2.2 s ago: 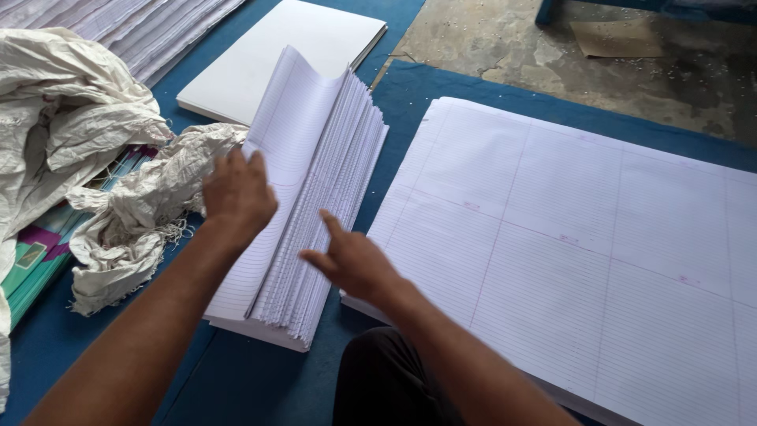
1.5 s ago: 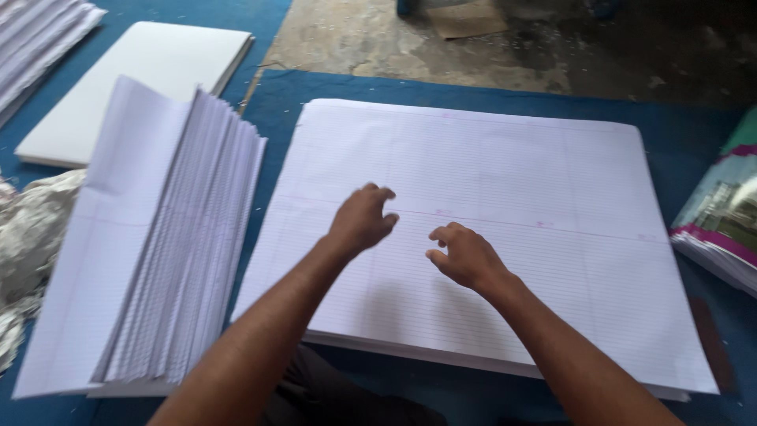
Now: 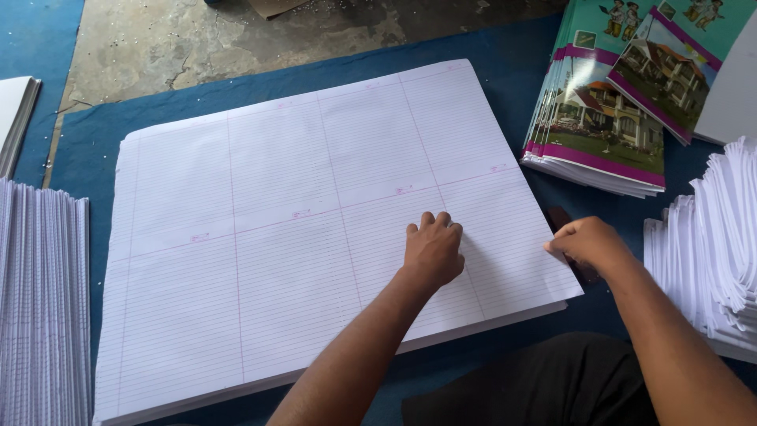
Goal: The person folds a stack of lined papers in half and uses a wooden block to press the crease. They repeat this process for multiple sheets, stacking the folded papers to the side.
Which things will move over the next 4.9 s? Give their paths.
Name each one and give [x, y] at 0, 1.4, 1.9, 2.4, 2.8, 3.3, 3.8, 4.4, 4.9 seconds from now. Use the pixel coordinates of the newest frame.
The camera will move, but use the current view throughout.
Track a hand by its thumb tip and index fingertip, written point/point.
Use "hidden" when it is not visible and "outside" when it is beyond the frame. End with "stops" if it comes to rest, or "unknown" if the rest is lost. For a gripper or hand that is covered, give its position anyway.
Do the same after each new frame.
bunch of lined paper sheets: [325, 225] [326, 220] [328, 220] [339, 207] [336, 204] stops
left hand: [450, 254]/[452, 241] [452, 255]/[453, 241] [459, 253]/[456, 246] [488, 196]/[480, 196] [464, 169]/[473, 175] [432, 145]/[450, 150] [421, 145]/[442, 148] [477, 146]/[453, 145] [476, 148]/[451, 144]
right hand: [546, 247]/[554, 249] [549, 236]/[555, 233] [551, 239]/[563, 241] [556, 262]/[576, 286] [518, 291]/[541, 298] [535, 298]/[557, 301] [537, 300]/[563, 303] [534, 300]/[558, 302] [534, 300]/[557, 301]

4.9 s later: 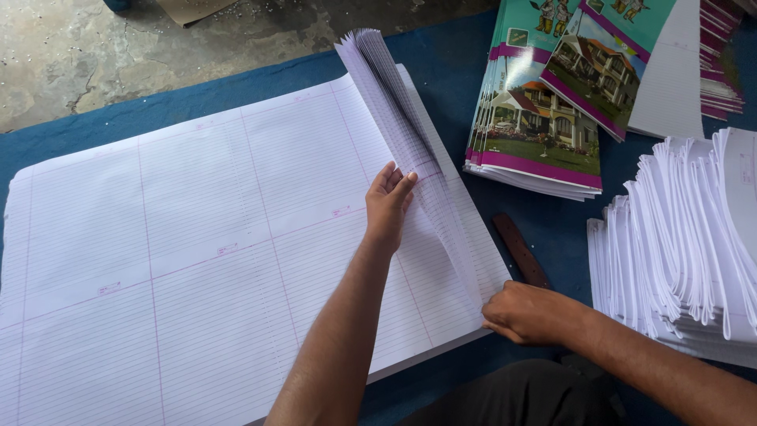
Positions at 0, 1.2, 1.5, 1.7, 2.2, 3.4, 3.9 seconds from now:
left hand: [414, 173]/[392, 166] [417, 179]/[411, 171] [416, 184]/[418, 169] [419, 176]/[419, 172] [418, 180]/[423, 184] [412, 176]/[383, 151] [409, 175]/[401, 161]
right hand: [484, 330]/[507, 329] [483, 329]/[505, 329] [484, 328]/[506, 329] [483, 329]/[505, 329] [483, 331]/[505, 330] [441, 184]/[446, 191] [477, 205]/[474, 214]

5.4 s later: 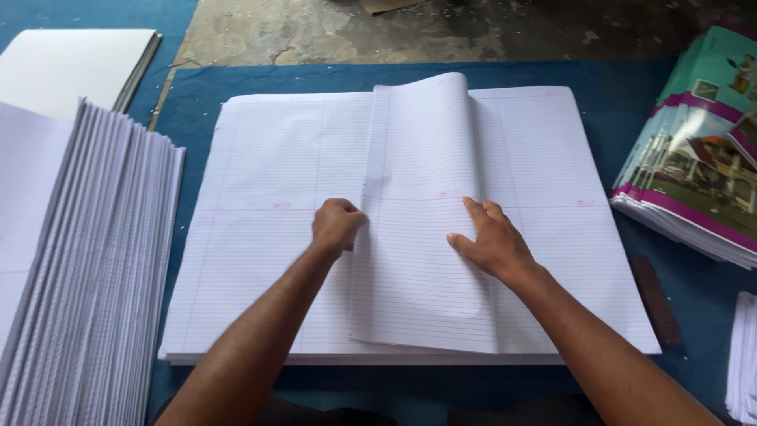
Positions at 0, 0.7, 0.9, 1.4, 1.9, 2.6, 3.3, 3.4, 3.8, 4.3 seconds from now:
bunch of lined paper sheets: [420, 213] [330, 219] [310, 218] [296, 217] [295, 215] [297, 218] [298, 220] [296, 219] [297, 226] [289, 221]
left hand: [365, 215]/[360, 222] [249, 226]/[242, 226] [227, 222]/[221, 222] [208, 222]/[204, 224] [206, 224]/[195, 223] [200, 224]/[199, 221] [337, 241]/[315, 205] [341, 257]/[323, 208] [341, 263]/[331, 204] [341, 263]/[329, 201]
right hand: [451, 238]/[472, 200] [387, 245]/[405, 199] [377, 243]/[396, 198] [362, 243]/[381, 195] [372, 204]/[392, 175] [367, 220]/[388, 182] [366, 221]/[387, 184] [366, 221]/[389, 185] [382, 220]/[398, 192] [521, 228]/[525, 213]

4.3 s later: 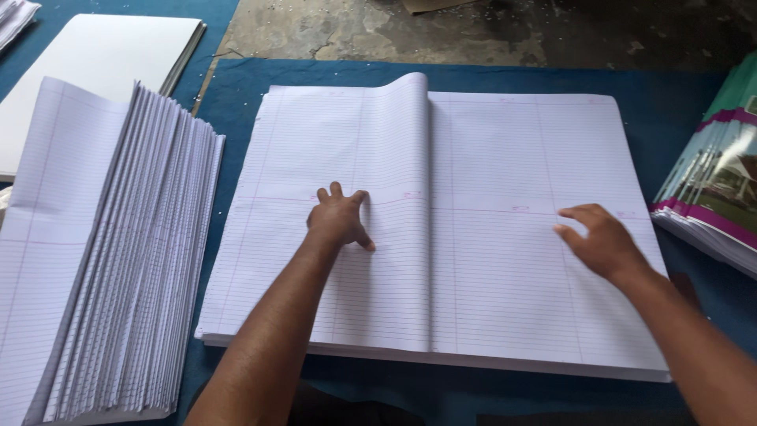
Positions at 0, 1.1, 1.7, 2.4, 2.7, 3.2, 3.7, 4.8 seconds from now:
bunch of lined paper sheets: [325, 211] [330, 208] [326, 207] [331, 209] [332, 204] [335, 204] stops
flat brown wooden block: [686, 296] [702, 297] [532, 243] [427, 266] [436, 244] [434, 180] [434, 131] [435, 104]
right hand: [557, 229]/[561, 214] [685, 298]/[702, 302] [525, 246]/[516, 226] [436, 273]/[408, 256] [447, 255]/[421, 235] [453, 191]/[427, 170] [446, 142]/[433, 123] [441, 116]/[441, 89]

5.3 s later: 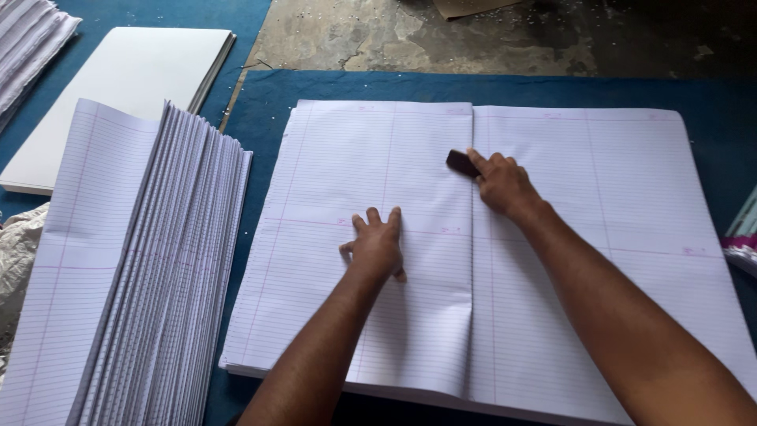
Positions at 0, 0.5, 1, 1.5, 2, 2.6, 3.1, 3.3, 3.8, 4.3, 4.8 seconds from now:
bunch of lined paper sheets: [361, 234] [361, 239] [358, 241] [358, 242] [358, 240] [358, 238] [360, 237] [361, 238] [365, 235] [364, 232] [383, 234]
flat brown wooden block: [478, 170] [473, 234] [470, 294] [469, 357] [476, 384] [499, 321] [598, 279] [604, 282] [610, 283] stops
left hand: [402, 280]/[399, 208] [405, 284]/[380, 246] [404, 287]/[380, 253] [401, 288]/[378, 254] [400, 285]/[378, 255] [400, 286]/[376, 250] [402, 286]/[376, 249] [401, 285]/[376, 251] [406, 281]/[376, 253] [398, 269]/[379, 249] [307, 249]/[284, 236]
right hand: [476, 178]/[470, 150] [480, 240]/[458, 212] [477, 301]/[450, 275] [483, 360]/[445, 344] [493, 388]/[452, 377] [503, 338]/[482, 300] [592, 282]/[606, 251] [594, 286]/[609, 258] [515, 262]/[527, 246] [465, 233]/[473, 240] [486, 222]/[488, 234]

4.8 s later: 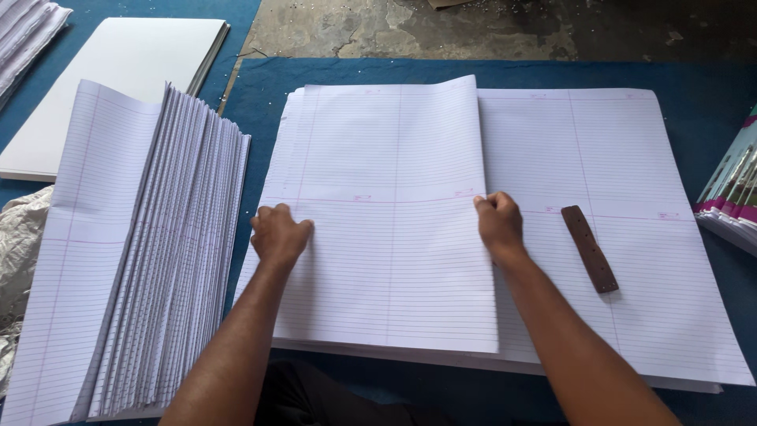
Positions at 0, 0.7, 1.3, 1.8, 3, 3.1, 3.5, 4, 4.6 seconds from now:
bunch of lined paper sheets: [381, 211] [448, 218] [425, 217] [409, 213] stops
left hand: [309, 226]/[287, 215] [349, 232]/[349, 223] [353, 227]/[352, 222] [355, 227]/[353, 222] [364, 227]/[356, 221] [362, 226]/[356, 220] [361, 226]/[356, 220] [353, 219]/[357, 196] [376, 229]/[375, 224]
right hand: [478, 197]/[479, 208] [525, 186]/[526, 200] [468, 218]/[485, 190] [443, 211]/[451, 183] [415, 215]/[424, 189] [415, 215]/[423, 190] [410, 219]/[424, 191] [408, 222]/[422, 190] [498, 208]/[514, 178]

